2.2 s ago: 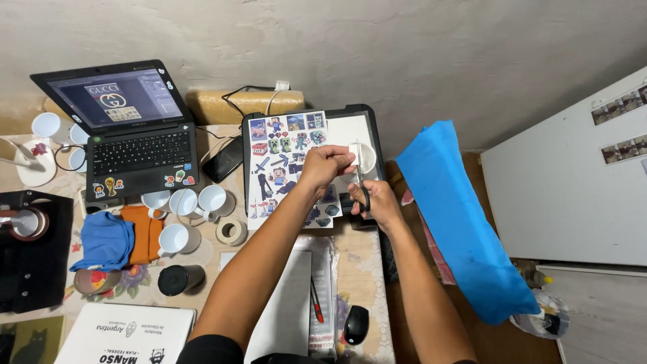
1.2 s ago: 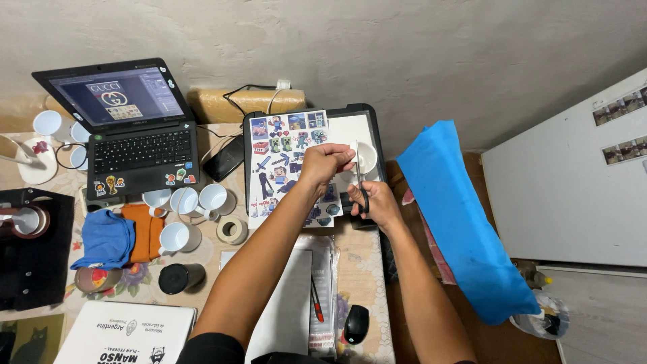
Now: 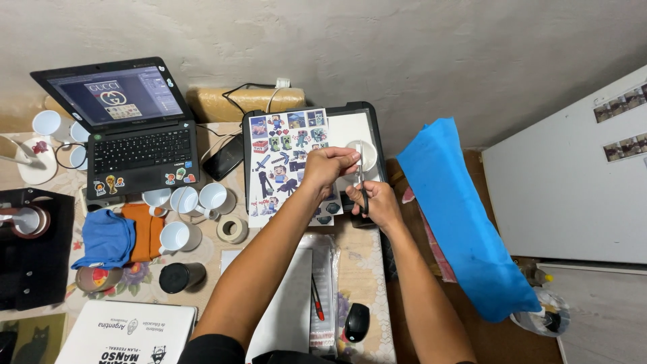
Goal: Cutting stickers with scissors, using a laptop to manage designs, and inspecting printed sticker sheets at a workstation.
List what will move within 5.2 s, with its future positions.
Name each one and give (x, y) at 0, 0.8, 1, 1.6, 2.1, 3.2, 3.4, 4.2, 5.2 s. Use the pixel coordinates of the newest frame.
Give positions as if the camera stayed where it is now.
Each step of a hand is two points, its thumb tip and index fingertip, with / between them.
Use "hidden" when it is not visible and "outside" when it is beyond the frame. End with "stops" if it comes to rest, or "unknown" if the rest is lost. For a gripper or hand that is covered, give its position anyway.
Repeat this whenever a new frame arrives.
black-handled scissors: (362, 184) (361, 184) (363, 183) (359, 223) (309, 307) outside outside (230, 348) (212, 312)
small white paper strip: (359, 154) (356, 150) (353, 149) (341, 197) hidden (382, 180) (377, 162) hidden hidden
left hand: (359, 154)/(355, 152) (356, 151)/(352, 149) (353, 148)/(348, 146) (340, 196)/(339, 190) (318, 312)/(326, 307) outside outside (230, 344)/(244, 343) (217, 351)/(208, 310)
right hand: (343, 185)/(350, 197) (345, 183)/(350, 198) (353, 178)/(350, 197) (339, 234)/(349, 231) (323, 328)/(312, 298) (383, 181)/(379, 180) (387, 164)/(383, 163) (320, 300)/(318, 284) (214, 319)/(213, 316)

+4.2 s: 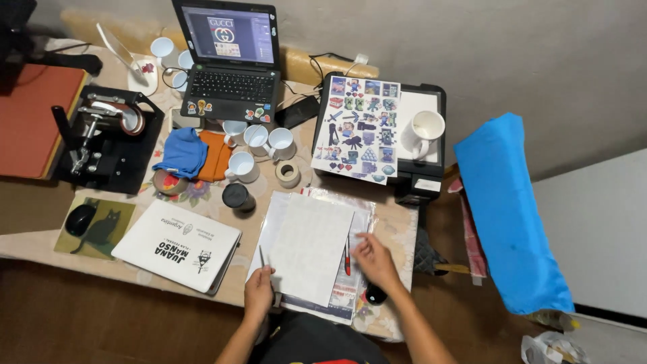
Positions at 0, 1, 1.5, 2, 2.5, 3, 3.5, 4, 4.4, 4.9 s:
black-handled scissors: (265, 270) (260, 231) (291, 184) (289, 166) (289, 164) (294, 156) stops
white Juana Manso laptop: (179, 247) (179, 247) (179, 247) (179, 247) (179, 247) (179, 247) (179, 246) (186, 248) (195, 247) (188, 249)
left hand: (266, 267)/(275, 272) (256, 266)/(258, 228) (212, 280)/(214, 256) (212, 279)/(213, 266) (218, 274)/(219, 264) (217, 274)/(218, 264) (194, 266)/(193, 253) (114, 261)/(118, 237) (132, 258)/(155, 242) (133, 220)/(158, 216)
right hand: (355, 251)/(354, 239) (259, 240)/(258, 238) (293, 180)/(295, 183) (282, 177)/(291, 169) (280, 182)/(288, 167) (294, 176)/(295, 162) (264, 214)/(274, 199) (216, 295)/(223, 291) (197, 294)/(210, 279) (205, 290)/(210, 286)

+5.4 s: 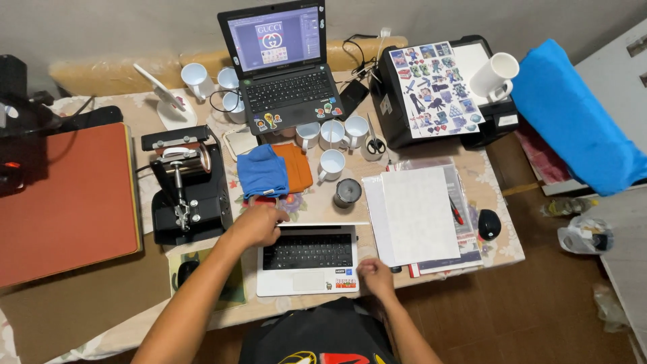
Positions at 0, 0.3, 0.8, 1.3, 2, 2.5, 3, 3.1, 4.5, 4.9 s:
white Juana Manso laptop: (307, 259) (309, 259) (309, 257) (310, 257) (313, 256) (328, 243) (327, 237) stops
small jar with black lid: (347, 193) (347, 194) (360, 166) (356, 153) stops
left hand: (275, 230)/(288, 219) (291, 236)/(294, 227) (298, 238)/(297, 227) (300, 230)/(299, 227) (298, 224)/(302, 225) (320, 192)/(313, 197) (317, 174)/(311, 176) (318, 173)/(310, 177) (279, 270)/(277, 251) (283, 284)/(283, 264)
right hand: (368, 268)/(360, 266) (347, 203)/(358, 174) (355, 178)/(364, 153) (376, 191)/(385, 181) (355, 281)/(363, 278) (371, 269)/(385, 275) (370, 271)/(381, 273) (371, 272)/(381, 275) (357, 270)/(364, 242) (355, 271)/(363, 238)

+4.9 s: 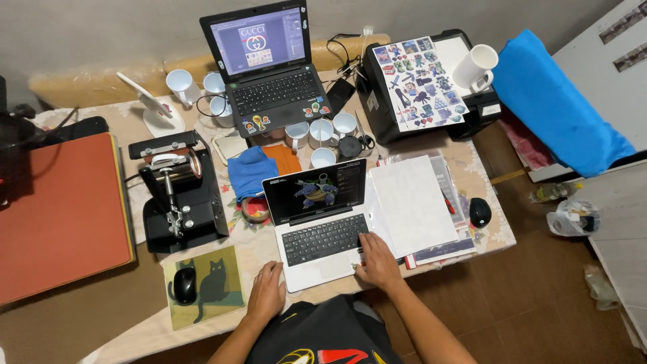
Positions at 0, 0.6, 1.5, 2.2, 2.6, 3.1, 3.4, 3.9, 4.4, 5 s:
clear packing tape roll: (256, 209) (256, 209) (256, 209) (256, 209) (256, 209) (256, 209) (253, 209) (245, 224) stops
left hand: (284, 282)/(283, 263) (287, 284)/(286, 262) (272, 236)/(275, 209) (266, 190)/(278, 166) (262, 197)/(273, 166) (255, 256)/(254, 231) (250, 241)/(259, 208) (252, 236)/(251, 231) (252, 243)/(250, 225) (254, 246)/(249, 227)
right hand: (355, 265)/(360, 232) (335, 286)/(319, 275) (343, 279)/(327, 268) (336, 281)/(331, 259) (345, 281)/(326, 268) (340, 283)/(320, 273) (346, 280)/(325, 267) (344, 282)/(323, 272) stops

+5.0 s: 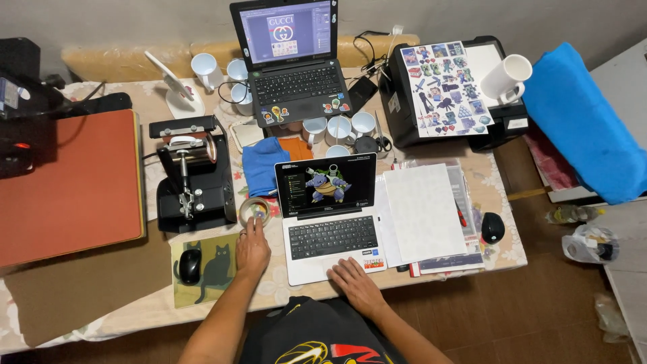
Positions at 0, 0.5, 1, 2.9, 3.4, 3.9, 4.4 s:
clear packing tape roll: (255, 212) (254, 212) (255, 212) (270, 217) stops
white watermarked transfer paper sheet: (425, 212) (425, 212) (425, 212) (425, 212) (425, 212) (423, 215) (461, 201)
left hand: (261, 235)/(258, 216) (263, 234)/(259, 217) (263, 234)/(259, 217) (418, 220)/(410, 205) (408, 221)/(398, 214) (420, 229)/(395, 224) (472, 203)/(448, 204)
right hand: (343, 282)/(326, 269) (346, 282)/(325, 268) (344, 284)/(327, 270) outside (491, 246)/(494, 244) (452, 234)/(451, 226) (486, 229)/(479, 224)

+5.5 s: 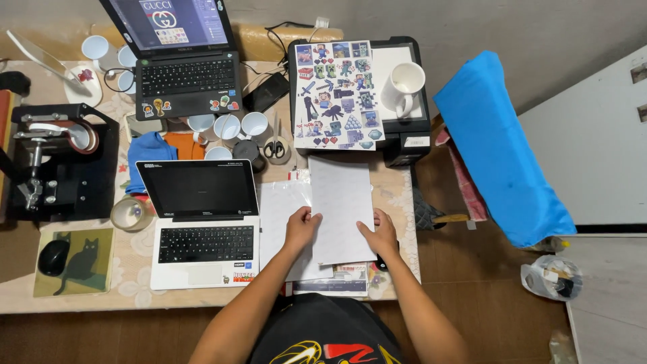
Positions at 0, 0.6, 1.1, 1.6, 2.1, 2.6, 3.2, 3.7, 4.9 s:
white watermarked transfer paper sheet: (342, 210) (332, 233) (324, 242) (293, 230) (261, 236) (275, 247) (307, 228) (319, 181) (315, 217)
left hand: (319, 218)/(316, 217) (315, 255)/(315, 231) (314, 253)/(315, 214) (264, 245)/(279, 221) (220, 229)/(228, 213) (237, 240)/(251, 212) (270, 220)/(275, 195) (272, 192)/(237, 159) (291, 209)/(289, 207)
right hand: (357, 225)/(375, 212) (365, 198)/(357, 184) (339, 223)/(345, 199) (311, 228)/(346, 195) (331, 213)/(336, 178) (338, 161)/(322, 150) (377, 175)/(363, 156) (334, 218)/(338, 205) (342, 201)/(347, 188)

